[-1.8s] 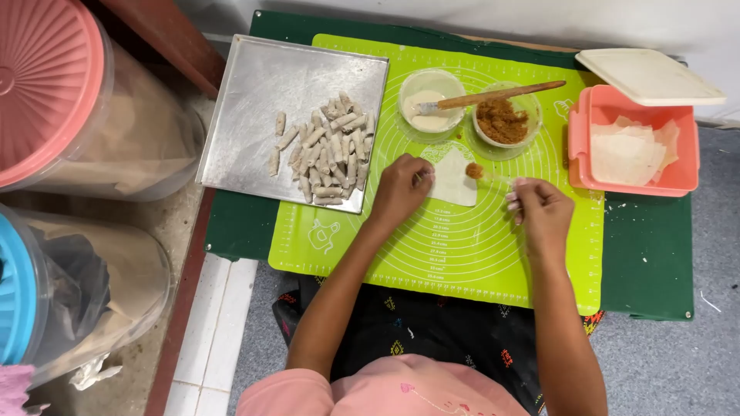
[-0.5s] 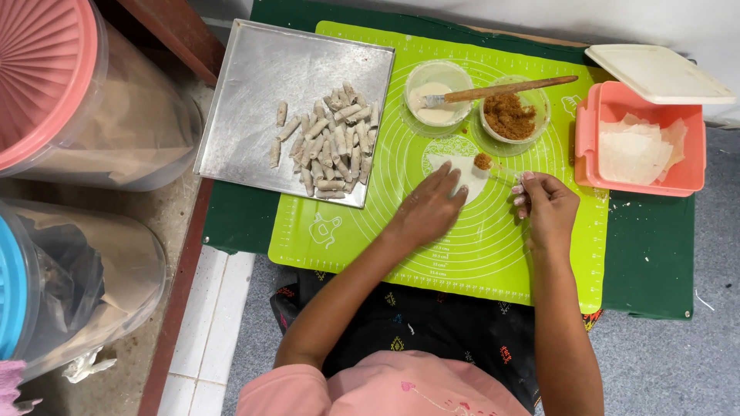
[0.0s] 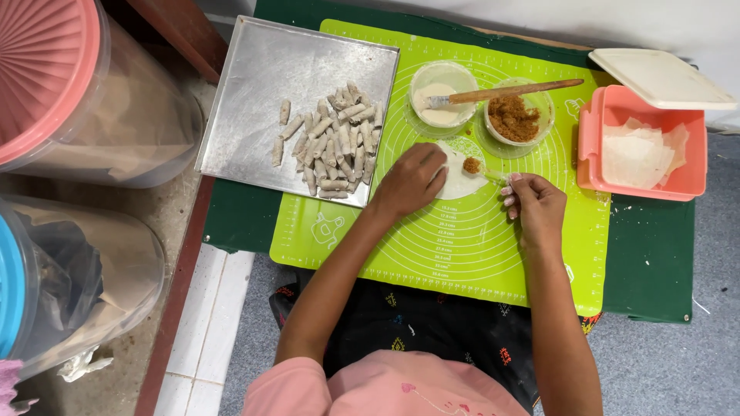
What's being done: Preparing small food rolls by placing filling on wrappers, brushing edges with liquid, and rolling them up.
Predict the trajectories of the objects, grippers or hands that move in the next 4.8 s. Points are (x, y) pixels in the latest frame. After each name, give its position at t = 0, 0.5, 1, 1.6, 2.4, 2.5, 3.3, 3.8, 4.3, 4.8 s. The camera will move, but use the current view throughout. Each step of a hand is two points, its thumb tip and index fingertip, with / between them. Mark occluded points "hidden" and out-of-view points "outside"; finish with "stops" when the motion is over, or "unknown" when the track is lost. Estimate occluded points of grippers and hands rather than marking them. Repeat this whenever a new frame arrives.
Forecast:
small clear plastic spoon: (489, 173) (483, 181) (478, 179) (478, 180) (507, 167) (529, 154) (544, 127) hidden hidden hidden
wooden-handled pastry brush: (504, 91) (504, 91) (504, 91) (504, 91) (504, 91) (504, 91) (504, 91) (505, 92) (513, 110) (554, 134)
left hand: (446, 170)/(448, 162) (437, 173)/(459, 144) (445, 183)/(457, 156) (451, 187)/(445, 178) (455, 184)/(448, 171) (459, 177)/(461, 161) (500, 163)/(509, 136) (422, 108)/(402, 95) (427, 117)/(418, 109) (426, 115)/(417, 109)
right hand: (514, 177)/(508, 178) (509, 183)/(503, 185) (503, 182)/(501, 181) (503, 182)/(502, 180) (531, 181)/(527, 182) (555, 174)/(550, 175) (572, 138)/(561, 143) (534, 89)/(539, 85) (516, 114)/(524, 106) (589, 134)/(584, 133)

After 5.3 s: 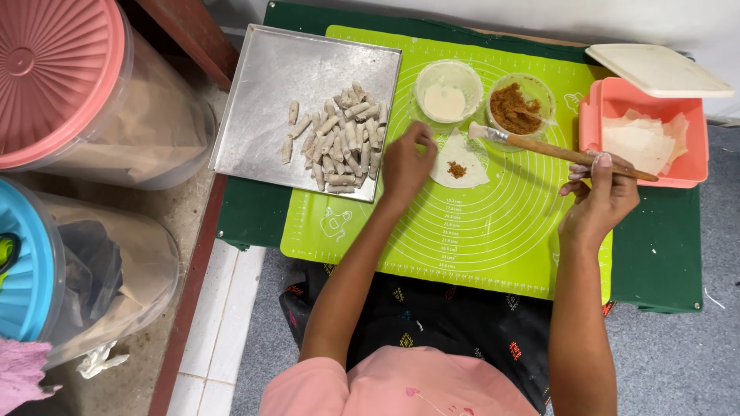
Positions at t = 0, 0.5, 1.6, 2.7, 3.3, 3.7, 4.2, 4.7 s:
wooden-handled pastry brush: (561, 154) (537, 158) (525, 165) (544, 149) (508, 83) stops
left hand: (428, 139)/(430, 140) (435, 176)/(446, 165) (428, 179)/(441, 173) (426, 169)/(438, 167) (426, 136)/(430, 106) (423, 141)/(429, 103) (420, 166)/(430, 161) (449, 180)/(449, 175)
right hand: (605, 157)/(594, 160) (575, 161)/(568, 163) (558, 176)/(556, 174) (593, 164)/(582, 158) (541, 78)/(529, 88) (548, 100)/(546, 100) (424, 187)/(438, 183) (462, 184)/(468, 185)

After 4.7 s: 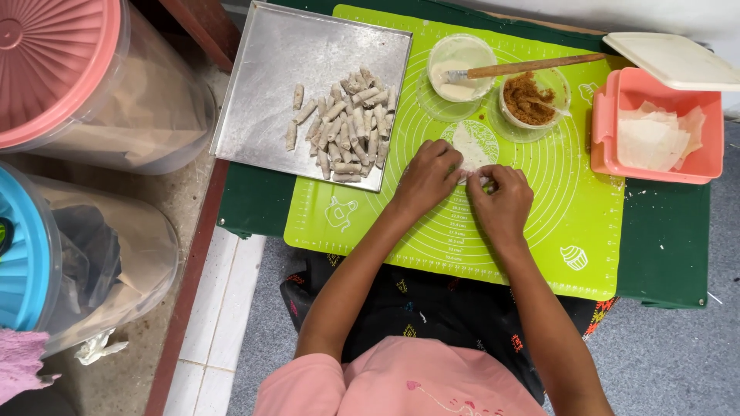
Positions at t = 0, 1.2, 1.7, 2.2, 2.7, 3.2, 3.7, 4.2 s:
left hand: (458, 171)/(458, 165) (461, 179)/(462, 169) (461, 184)/(464, 157) (458, 180)/(459, 182) (456, 178)/(453, 179) (455, 174)/(456, 170) (456, 181)/(457, 175) (457, 168)/(455, 168)
right hand: (472, 175)/(478, 177) (476, 177)/(479, 171) (475, 181)/(471, 172) (478, 183)/(478, 174) (477, 171)/(482, 175) (477, 172)/(487, 163) (478, 175)/(479, 169) (478, 169)/(480, 164)

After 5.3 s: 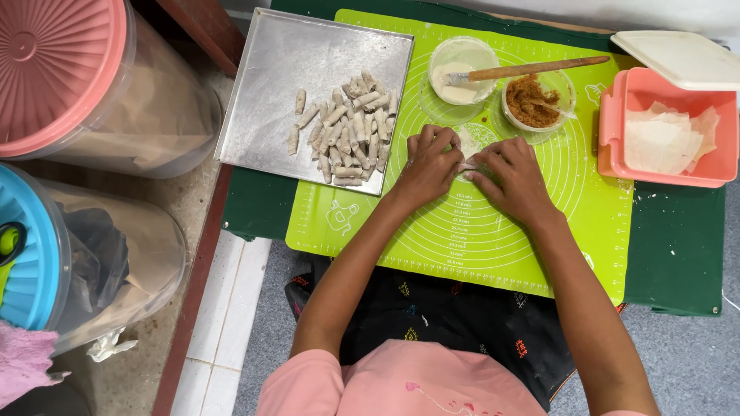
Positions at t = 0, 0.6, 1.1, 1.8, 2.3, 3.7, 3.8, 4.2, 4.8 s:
left hand: (459, 167)/(458, 166) (457, 166)/(457, 164) (457, 164)/(455, 157) (455, 170)/(457, 160) (456, 164)/(461, 154) (457, 166)/(455, 159) (457, 166)/(459, 159) (460, 160)/(459, 158) (457, 152)/(461, 146)
right hand: (472, 174)/(473, 160) (471, 163)/(471, 158) (471, 163)/(471, 154) (466, 167)/(466, 161) (469, 162)/(470, 154) (473, 166)/(471, 157) (473, 165)/(471, 157) (473, 163)/(472, 153) (477, 151)/(475, 144)

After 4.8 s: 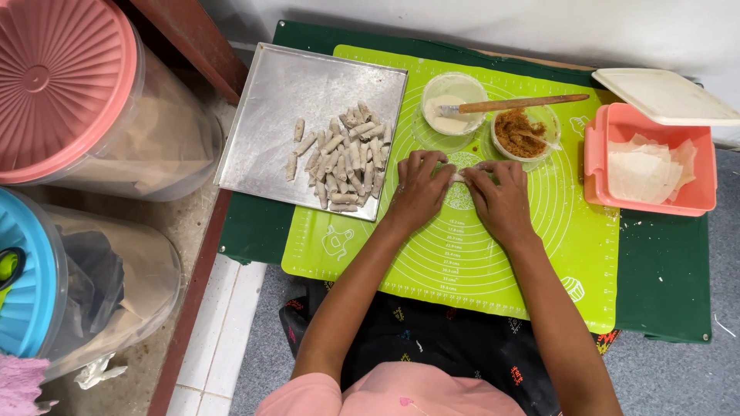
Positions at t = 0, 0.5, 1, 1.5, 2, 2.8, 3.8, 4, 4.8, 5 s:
thin white pastry wrapper: (458, 177) (457, 178) (456, 179) (453, 168) (405, 151) (307, 196) hidden hidden hidden hidden
left hand: (449, 180)/(453, 174) (448, 181)/(451, 176) (447, 184)/(451, 177) (447, 175)/(444, 170) (404, 166)/(393, 158) (305, 201)/(298, 195) (474, 198)/(474, 194) (532, 204)/(540, 191) (618, 168)/(625, 166) (614, 168)/(628, 163)
right hand: (468, 180)/(466, 173) (465, 183)/(471, 168) (466, 178)/(470, 168) (481, 174)/(485, 168) (413, 155)/(423, 143) (316, 197)/(309, 180) (512, 191)/(506, 207) (551, 194)/(569, 188) (639, 176)/(652, 170) (644, 175)/(653, 173)

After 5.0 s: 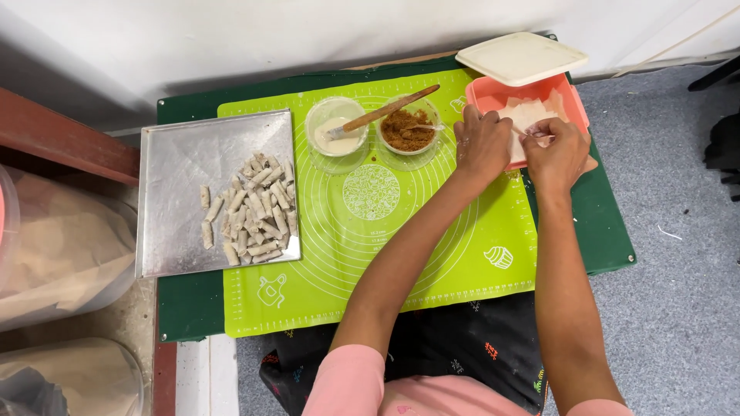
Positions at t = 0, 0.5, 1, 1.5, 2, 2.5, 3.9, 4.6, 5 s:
small clear plastic spoon: (428, 127) (428, 127) (428, 127) (428, 127) (428, 127) (426, 130) (440, 134) (435, 140) (442, 137)
thin white pastry wrapper: (524, 127) (531, 129) (414, 224) (378, 198) (378, 200) (391, 208) stops
left hand: (497, 140)/(507, 131) (517, 137)/(511, 137) (403, 239)/(401, 211) (376, 220)/(374, 203) (369, 216)/(371, 210) (392, 163)/(391, 175) (400, 161)/(397, 165) stops
right hand: (528, 136)/(534, 133) (549, 131)/(568, 121) (419, 216)/(422, 204) (387, 206)/(390, 193) (403, 207)/(408, 194) (432, 130)/(444, 136) (454, 132)/(457, 128) (446, 141)/(453, 135) (456, 140)/(463, 134)

